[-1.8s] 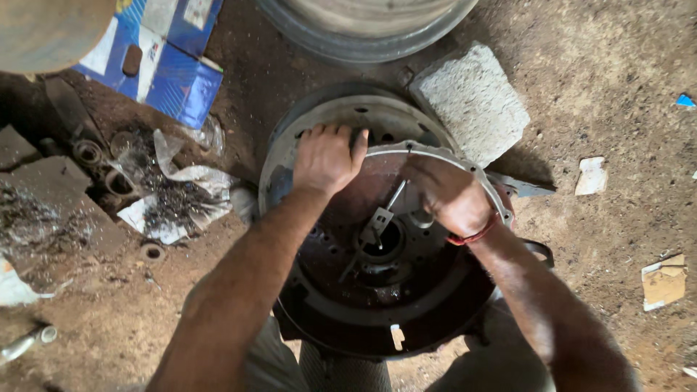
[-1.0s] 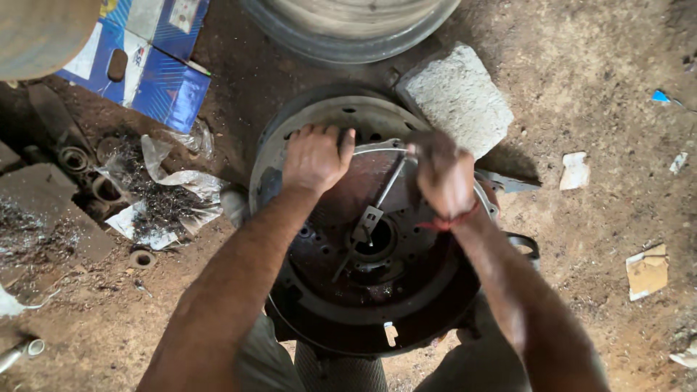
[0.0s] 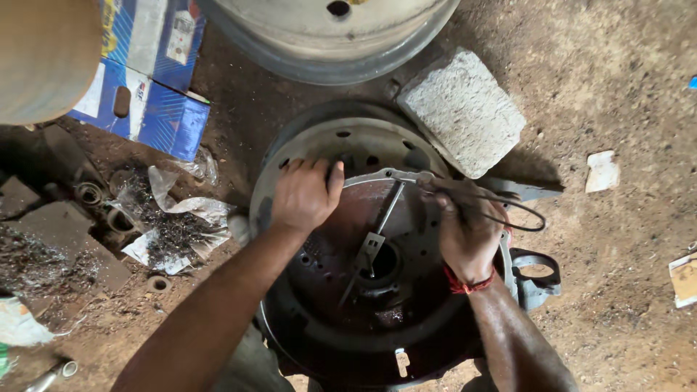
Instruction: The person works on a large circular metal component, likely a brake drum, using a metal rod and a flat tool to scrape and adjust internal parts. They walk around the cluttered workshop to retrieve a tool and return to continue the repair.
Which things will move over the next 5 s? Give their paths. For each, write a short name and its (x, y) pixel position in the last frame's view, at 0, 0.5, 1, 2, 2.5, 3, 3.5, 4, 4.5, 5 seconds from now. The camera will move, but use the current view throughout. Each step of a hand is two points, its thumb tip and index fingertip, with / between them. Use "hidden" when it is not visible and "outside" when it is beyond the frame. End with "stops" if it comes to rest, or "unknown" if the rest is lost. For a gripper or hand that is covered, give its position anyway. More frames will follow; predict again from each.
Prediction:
thin looped dark wire: (490, 205) (526, 195) (567, 183) (473, 158) (435, 148) (528, 214) (407, 238) (408, 233) (432, 151) (457, 160)
right hand: (443, 193)/(438, 186) (410, 182)/(403, 181) (513, 179)/(495, 175) (415, 188)/(408, 179) (414, 163)/(408, 163) (476, 192)/(476, 185) (400, 209)/(393, 204) (395, 218)/(384, 202) (418, 164)/(400, 166) (398, 175)/(400, 168)

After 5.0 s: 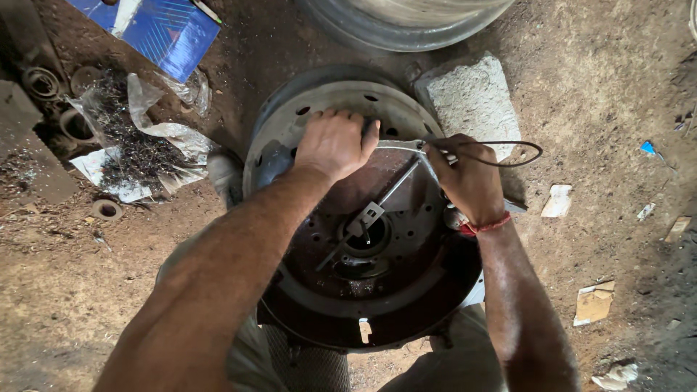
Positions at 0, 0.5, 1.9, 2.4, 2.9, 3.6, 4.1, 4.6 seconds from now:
thin looped dark wire: (490, 149) (580, 193) (529, 206) (517, 196) (479, 190) (470, 134) (473, 164) (476, 195)
right hand: (430, 149)/(431, 144) (485, 162)/(480, 158) (476, 181)/(475, 184) (440, 162)/(442, 159) (425, 157)/(426, 148) (423, 142)/(434, 148) (501, 138)/(487, 138) (445, 162)/(446, 154)

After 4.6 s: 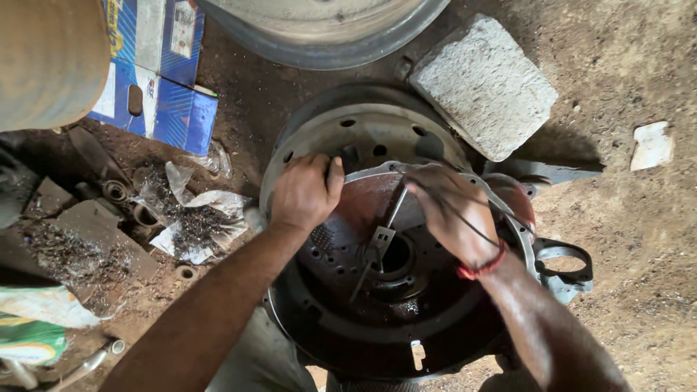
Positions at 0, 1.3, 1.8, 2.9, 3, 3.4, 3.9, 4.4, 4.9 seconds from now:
left hand: (336, 160)/(326, 171) (349, 154)/(340, 167) (345, 160)/(334, 170) (344, 157)/(332, 168) (343, 157)/(331, 165) stops
right hand: (412, 183)/(410, 175) (439, 194)/(447, 189) (423, 178)/(412, 180) (457, 228)/(443, 204) (433, 241)/(426, 214) (429, 228)/(432, 220) (429, 233)/(434, 221) (386, 268)/(396, 243) (360, 252)/(382, 238)

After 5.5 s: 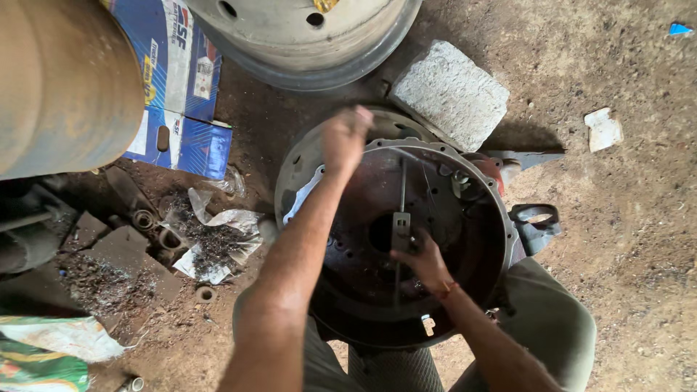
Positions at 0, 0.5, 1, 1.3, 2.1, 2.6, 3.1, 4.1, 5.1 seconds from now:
metal tap wrench with long rod handles: (401, 233) (435, 198) (416, 117) (401, 128) (396, 122) (395, 123) (398, 149) (406, 137) (410, 127)
left hand: (366, 106)/(368, 115) (291, 181)/(285, 173) (277, 183)/(279, 181) (292, 182)/(290, 179) (314, 181)/(304, 173) (311, 181)/(302, 176) (297, 180)/(292, 178) (383, 123)/(373, 145) (404, 130)/(397, 122)
right hand: (393, 254)/(408, 227) (440, 223)/(436, 185) (404, 130)/(415, 101) (392, 135)/(396, 111) (374, 146)/(392, 129) (418, 124)/(388, 127) (384, 150)/(419, 157) (410, 162)/(450, 148) (418, 150)/(426, 119)

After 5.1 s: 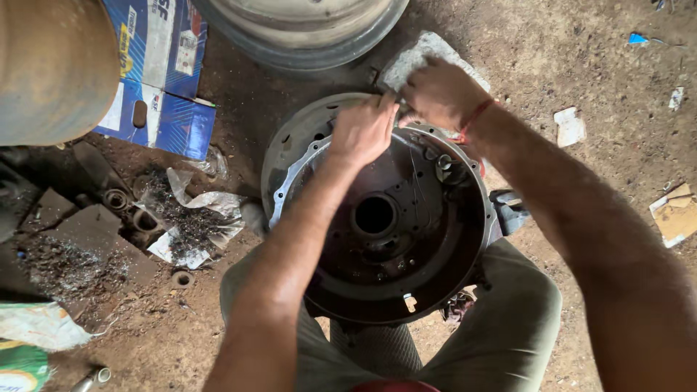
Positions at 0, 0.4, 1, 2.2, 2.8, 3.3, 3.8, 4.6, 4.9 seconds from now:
metal tap wrench with long rod handles: (401, 106) (382, 114) (390, 121) (384, 120) (374, 118) (368, 117) (370, 117) (371, 117) (377, 120)
left hand: (395, 107)/(388, 101) (409, 58)/(373, 43) (399, 110)/(391, 99) (399, 168)/(411, 153) (428, 75)/(405, 100) (335, 116)/(322, 122) (336, 152)/(331, 147) (423, 139)/(429, 101) (358, 126)/(355, 117)
right hand: (408, 128)/(416, 99) (367, 168)/(366, 173) (421, 178)/(431, 166) (392, 253)/(384, 240) (347, 241)/(347, 221) (463, 185)/(457, 171) (456, 146)/(454, 129) (418, 256)/(409, 241) (430, 267)/(424, 252)

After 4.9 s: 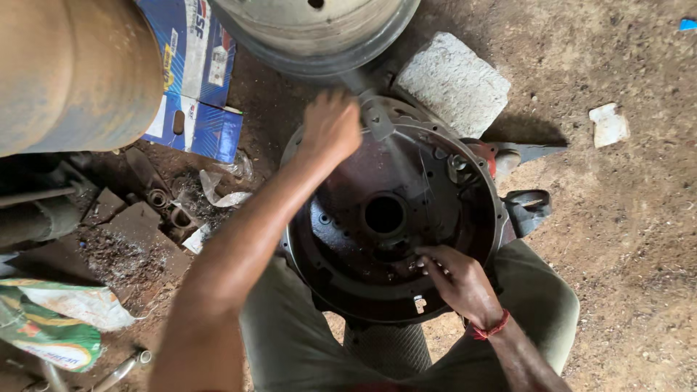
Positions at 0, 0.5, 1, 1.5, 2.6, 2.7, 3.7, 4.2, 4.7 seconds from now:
metal tap wrench with long rod handles: (376, 118) (377, 116) (373, 116) (375, 116) (371, 121) (369, 123) (389, 106) (376, 127) (368, 124)
left hand: (357, 124)/(355, 116) (368, 120)/(364, 112) (350, 116)/(342, 99) (343, 124)/(332, 105) (365, 172)/(349, 176) (359, 160)/(343, 165) (379, 119)/(367, 103) (450, 49)/(442, 8) (368, 156)/(349, 131)
right hand: (424, 262)/(419, 247) (425, 266)/(418, 253) (425, 264)/(419, 254) (417, 247)/(415, 237) (440, 193)/(437, 182) (413, 153)/(410, 128) (397, 98)/(432, 97) (370, 158)/(356, 163) (371, 70)/(396, 68)

